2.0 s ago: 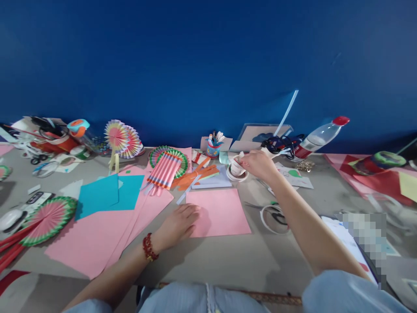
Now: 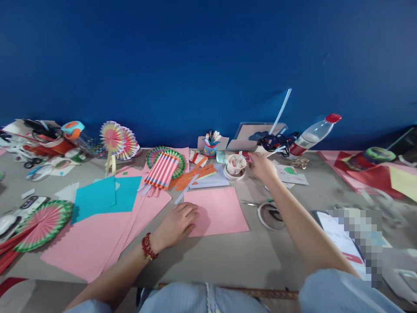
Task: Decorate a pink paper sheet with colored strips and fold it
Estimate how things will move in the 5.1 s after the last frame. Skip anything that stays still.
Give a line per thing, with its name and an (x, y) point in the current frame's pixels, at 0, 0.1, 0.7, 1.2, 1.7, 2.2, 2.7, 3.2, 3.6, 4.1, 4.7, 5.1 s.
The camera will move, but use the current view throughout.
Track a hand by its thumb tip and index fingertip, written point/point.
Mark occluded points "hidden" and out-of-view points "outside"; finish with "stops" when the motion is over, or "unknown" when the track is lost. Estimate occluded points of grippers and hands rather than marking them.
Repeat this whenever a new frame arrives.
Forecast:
pink paper sheet: (215, 210) (215, 210) (215, 210) (215, 210) (215, 210) (215, 210) (215, 210) (215, 210) (215, 210) (211, 219) stops
left hand: (194, 223)/(200, 217) (194, 223)/(201, 217) (193, 223)/(201, 217) (193, 224)/(201, 216) (193, 224)/(200, 217) (193, 224)/(201, 217) (193, 224)/(201, 217) (192, 225)/(201, 217) (191, 224)/(201, 217) (191, 231)/(199, 223) (180, 236)/(190, 230) (178, 239)/(189, 229)
right hand: (250, 162)/(247, 155) (248, 163)/(244, 158) (244, 162)/(238, 161) (240, 170)/(236, 163) (233, 171)/(239, 174) (237, 164)/(235, 165) (236, 162)/(236, 163) (234, 170)/(239, 173) (234, 163)/(240, 166) (228, 224)/(220, 216) stops

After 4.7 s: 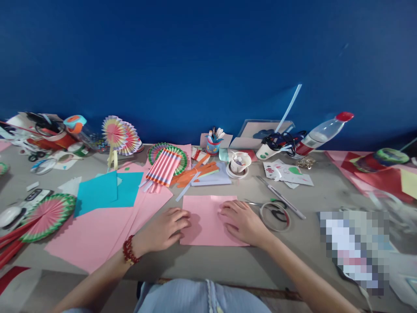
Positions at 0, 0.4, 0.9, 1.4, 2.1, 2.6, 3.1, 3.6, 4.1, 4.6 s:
pink paper sheet: (212, 220) (212, 220) (212, 222) (212, 224) (203, 214) (200, 216) (208, 227) (208, 227) (209, 224) (214, 233)
orange paper strip: hidden hidden hidden hidden (205, 152) (210, 197) (207, 206) (206, 208) (226, 203) (208, 220)
left hand: (181, 233)/(191, 228) (179, 236)/(190, 226) (183, 217)/(188, 218) (190, 220)/(196, 218) (184, 200)/(189, 192) (203, 239)/(208, 222) (205, 215)/(201, 204) (197, 206)/(195, 210) (189, 229)/(196, 225) (187, 215)/(190, 214)
right hand: (229, 224)/(220, 215) (230, 224)/(220, 216) (222, 194)/(216, 193) (202, 161)/(197, 160) (221, 150)/(218, 148) (234, 190)/(231, 190) (232, 203)/(228, 202) (215, 209)/(217, 212) (243, 206)/(241, 209) (226, 219)/(225, 223)

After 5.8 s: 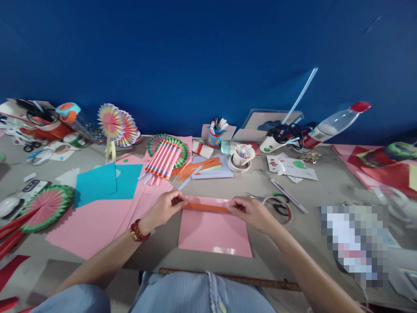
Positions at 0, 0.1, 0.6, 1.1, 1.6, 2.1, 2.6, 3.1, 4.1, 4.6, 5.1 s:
orange paper strip: (208, 208) (208, 208) (208, 202) (208, 200) (208, 199) (208, 199) (209, 199) (209, 199) (207, 199) (211, 199) (211, 200)
left hand: (187, 202)/(185, 203) (187, 201)/(184, 203) (185, 196)/(184, 199) (185, 194)/(185, 197) (185, 194)/(184, 197) (185, 195)/(185, 197) (185, 195)/(185, 197) (185, 195)/(185, 197) (181, 193)/(183, 194) (195, 235)/(200, 201) (195, 233)/(200, 200)
right hand: (230, 208)/(234, 213) (231, 207)/(235, 212) (234, 205)/(232, 206) (233, 204)/(231, 203) (233, 203)/(231, 203) (233, 202)/(231, 202) stops

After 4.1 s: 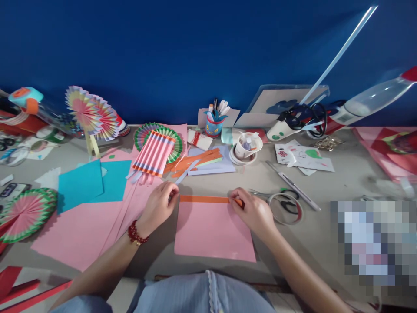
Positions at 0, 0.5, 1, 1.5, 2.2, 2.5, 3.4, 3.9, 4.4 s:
pink paper sheet: (213, 228) (213, 228) (213, 228) (213, 228) (213, 228) (213, 228) (213, 228) (213, 209) (217, 218)
orange paper strip: (205, 199) (210, 199) (210, 200) (211, 201) (211, 201) (211, 201) (211, 201) (201, 186) (209, 193)
left hand: (175, 194)/(178, 195) (191, 240)/(196, 203) (192, 238)/(196, 202) (191, 238)/(196, 203) (191, 239)/(196, 203) (191, 238)/(195, 203) (181, 233)/(184, 203) (185, 234)/(187, 204) (179, 215)/(191, 202)
right hand: (235, 200)/(233, 200) (234, 199)/(233, 199) (234, 200)/(234, 197) (234, 200)/(233, 189) (244, 199)/(243, 190) (245, 205)/(238, 202) (244, 203)/(240, 203) (224, 166)/(222, 167) (231, 167)/(229, 168)

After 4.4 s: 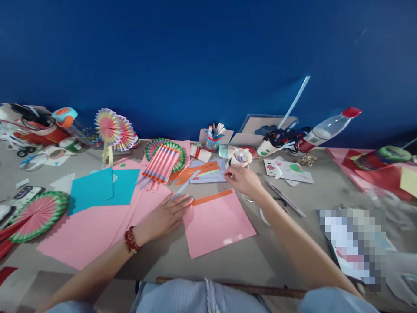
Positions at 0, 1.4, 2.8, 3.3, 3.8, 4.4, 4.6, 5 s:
orange paper strip: hidden (201, 169) (205, 234) (203, 242) stops
left hand: (182, 218)/(193, 207) (184, 208)/(193, 200) (193, 232)/(191, 234) (190, 239)/(186, 244) (188, 242)/(185, 246) stops
right hand: (228, 176)/(226, 177) (213, 170)/(217, 173) (219, 230)/(223, 236) (217, 235)/(219, 238) (216, 239)/(217, 239) stops

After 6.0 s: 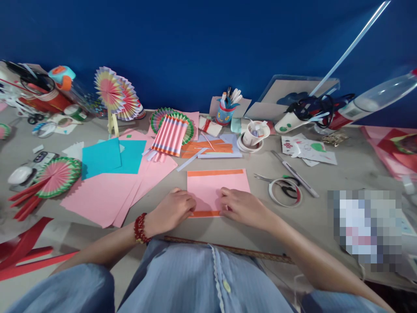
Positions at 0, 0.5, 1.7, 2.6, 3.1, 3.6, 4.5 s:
orange paper strip: (208, 213) (208, 215) (208, 215) (208, 213) (208, 213) (209, 214) (225, 213)
left hand: (194, 210)/(191, 213) (193, 210)/(192, 212) (193, 210)/(191, 212) (194, 209)/(192, 212) (195, 210)/(192, 212) (195, 212)/(204, 214) (212, 223)/(220, 220)
right hand: (222, 211)/(224, 211) (224, 212)/(225, 216) (224, 210)/(226, 216) (222, 210)/(224, 208) (222, 211)/(225, 208) (224, 210)/(224, 209) (243, 213)/(251, 215)

